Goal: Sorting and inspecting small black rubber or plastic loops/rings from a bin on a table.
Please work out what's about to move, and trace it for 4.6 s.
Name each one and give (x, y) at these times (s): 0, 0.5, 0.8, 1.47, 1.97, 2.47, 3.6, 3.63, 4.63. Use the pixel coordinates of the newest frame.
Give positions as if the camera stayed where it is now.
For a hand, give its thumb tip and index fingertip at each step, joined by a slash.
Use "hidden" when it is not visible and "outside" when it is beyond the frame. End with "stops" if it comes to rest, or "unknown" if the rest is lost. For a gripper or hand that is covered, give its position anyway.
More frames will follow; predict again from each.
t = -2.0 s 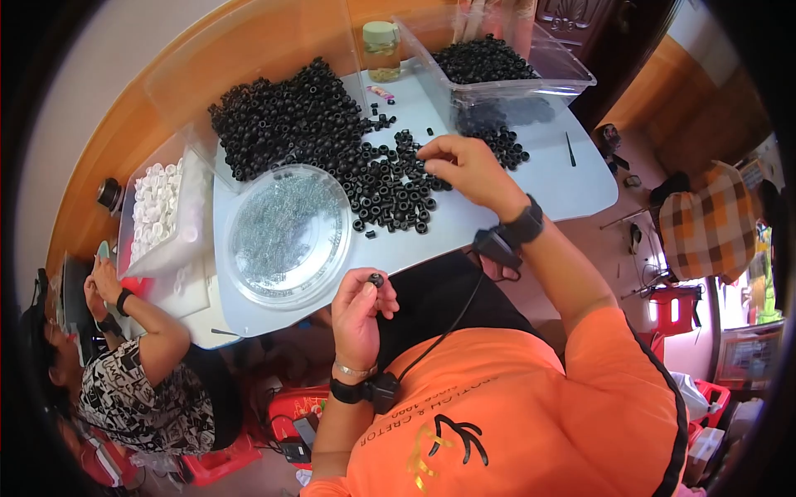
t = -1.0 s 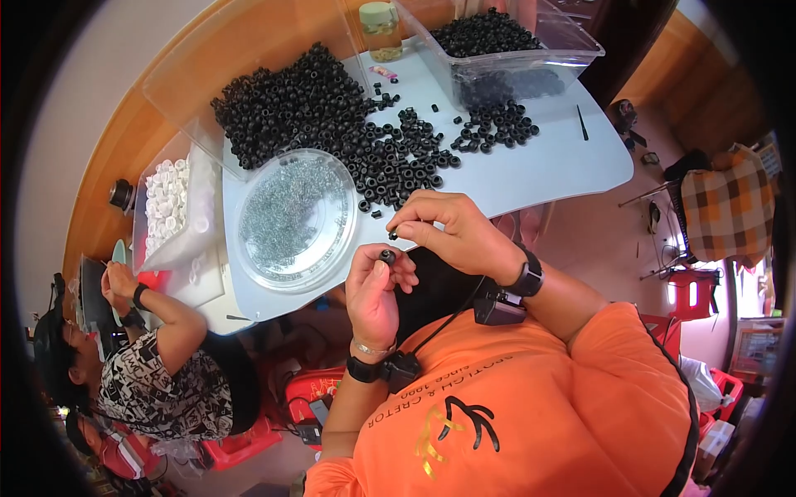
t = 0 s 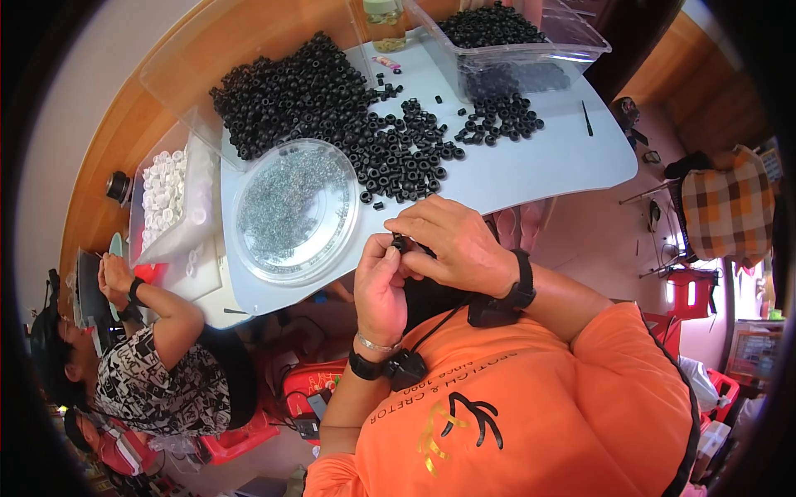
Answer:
black plastic ring: hidden hidden hidden hidden hidden hidden (385, 258) (382, 259) (338, 270)
left hand: (388, 246)/(404, 244) (391, 244)/(410, 237) (387, 243)/(412, 242) (390, 251)/(415, 263) (383, 253)/(412, 264) (384, 252)/(410, 251) (376, 256)/(397, 250) (373, 257)/(394, 251) (329, 274)/(347, 272)
right hand: (409, 252)/(396, 226) (411, 259)/(397, 236) (410, 252)/(400, 229) (413, 260)/(410, 245) (408, 264)/(402, 242) (478, 78)/(471, 74) (392, 263)/(393, 248) (390, 265)/(389, 250) (329, 205)/(318, 201)

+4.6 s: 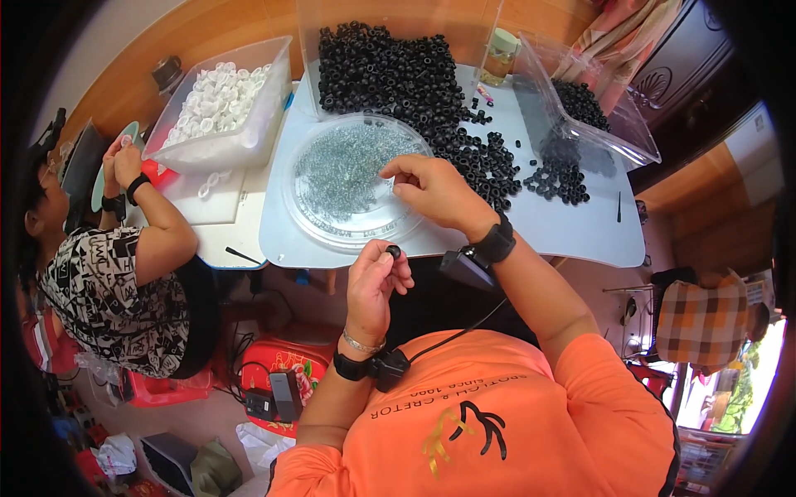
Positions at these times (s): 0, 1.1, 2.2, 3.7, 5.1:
black plastic ring: (393, 252) (426, 248) (452, 264) (452, 245) (458, 254)
left hand: (384, 252)/(399, 258) (420, 244)/(435, 244) (448, 263)/(453, 268) (452, 249)/(452, 247) (450, 240)/(464, 249)
right hand: (402, 190)/(391, 181) (444, 254)/(431, 237) (525, 176)/(524, 175) (471, 225)/(459, 220) (457, 264)/(459, 236)

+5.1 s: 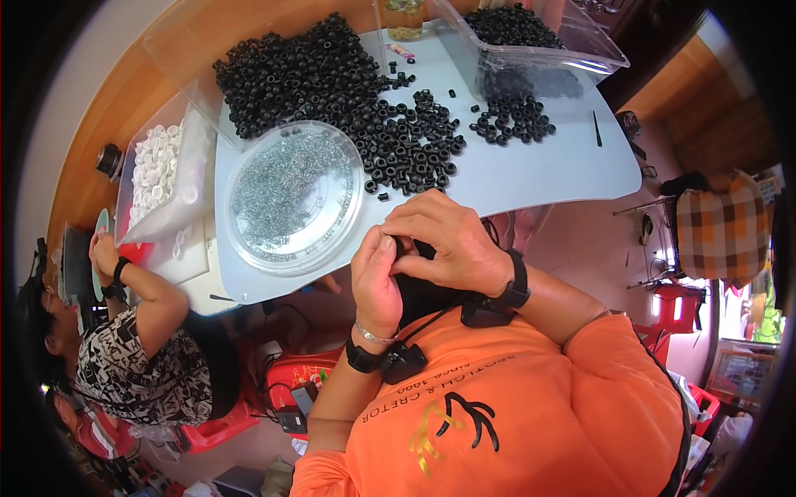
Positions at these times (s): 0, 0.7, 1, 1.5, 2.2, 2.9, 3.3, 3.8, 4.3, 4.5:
left hand: (385, 235)/(407, 237) (386, 245)/(413, 246) (385, 246)/(408, 244) (390, 247)/(412, 244) (389, 249)/(410, 241) (386, 246)/(406, 236) (388, 241)/(409, 236) (391, 242)/(415, 242) (392, 245)/(414, 249) (395, 245)/(416, 252)
right hand: (403, 256)/(391, 229) (407, 250)/(405, 225) (407, 251)/(405, 227) (407, 259)/(405, 231) (408, 257)/(407, 230) (408, 255)/(413, 234) (412, 251)/(413, 227) (412, 237)/(401, 236) (426, 230)/(421, 223) (424, 236)/(418, 227)

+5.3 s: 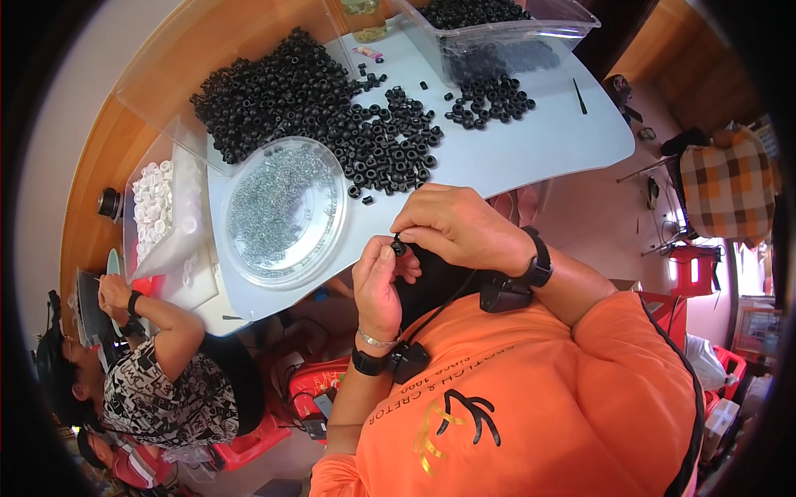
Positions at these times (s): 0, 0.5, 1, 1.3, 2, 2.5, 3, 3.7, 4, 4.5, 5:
black plastic ring: (398, 248) (388, 245) (390, 248) (394, 247) (404, 259) (409, 285) (426, 306) (403, 283) (404, 275) (403, 234) (412, 208)
left hand: (384, 244)/(407, 249) (372, 243)/(395, 240) (376, 244)/(399, 228) (375, 243)/(402, 236) (384, 259)/(412, 258) (383, 285)/(415, 276) (402, 308)/(433, 294) (382, 285)/(411, 269) (388, 274)/(412, 263) (392, 237)/(412, 240) (415, 149)/(414, 170)
right hand: (409, 234)/(404, 228) (397, 255)/(384, 231) (398, 257)/(382, 234) (400, 252)/(390, 230) (407, 267)/(404, 248) (415, 296)/(412, 277) (430, 313)/(431, 296) (410, 294)/(402, 281) (413, 282)/(403, 269) (414, 239)/(408, 228) (450, 139)/(438, 144)

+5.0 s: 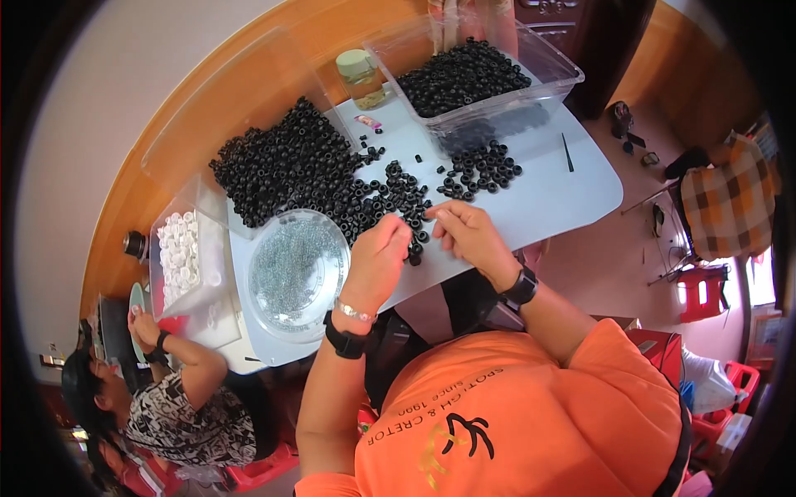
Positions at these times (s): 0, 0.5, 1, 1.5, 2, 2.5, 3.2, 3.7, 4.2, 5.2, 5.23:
black plastic ring: (405, 279) (412, 257) (418, 234) (415, 251) (412, 269) (358, 284) (282, 278) (292, 276) (317, 287) (326, 301) (328, 298)
left hand: (406, 228)/(407, 245) (420, 230)/(407, 231) (417, 239)/(409, 233) (390, 243)/(388, 245) (407, 271)/(410, 265) (354, 288)/(357, 281) (279, 282)/(293, 280) (284, 283)/(293, 275) (307, 292)/(324, 283) (317, 300)/(329, 271) (320, 300)/(332, 271)
right hand: (439, 212)/(429, 216) (426, 219)/(414, 234) (425, 220)/(412, 227) (428, 216)/(418, 227) (402, 242)/(395, 243) (349, 265)/(365, 276) (306, 258)/(302, 258) (306, 261)/(301, 260) (316, 277)/(311, 273) (337, 306)/(320, 295) (339, 305)/(322, 293)

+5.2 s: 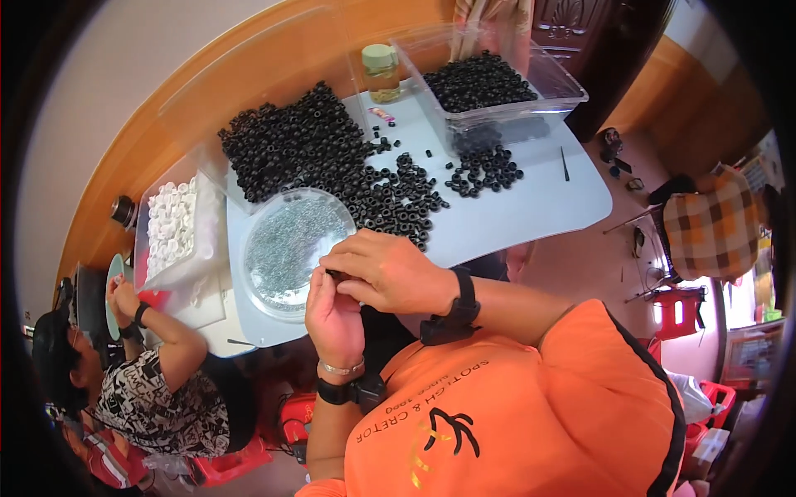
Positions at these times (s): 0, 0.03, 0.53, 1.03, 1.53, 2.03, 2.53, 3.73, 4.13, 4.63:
black plastic ring: (335, 276) (338, 273) (383, 270) (392, 248) (398, 251) (395, 251) (401, 257) (408, 255) stops
small black plastic insert: hidden hidden hidden hidden (430, 200) (394, 237) (398, 238) (406, 247) hidden hidden
left hand: (324, 275)/(339, 247) (327, 275)/(343, 247) (374, 271)/(389, 270) (386, 249)/(399, 248) (388, 253)/(401, 250) (384, 252)/(397, 249) (391, 257)/(403, 256) (399, 255)/(408, 254) (395, 255)/(408, 257) (394, 253)/(410, 263)
right hand: (347, 281)/(332, 267) (350, 280)/(335, 265) (432, 252)/(419, 231) (444, 207)/(447, 202) (433, 206)/(426, 198) (398, 233)/(390, 232) (403, 233)/(394, 232) (411, 265)/(407, 241) stops

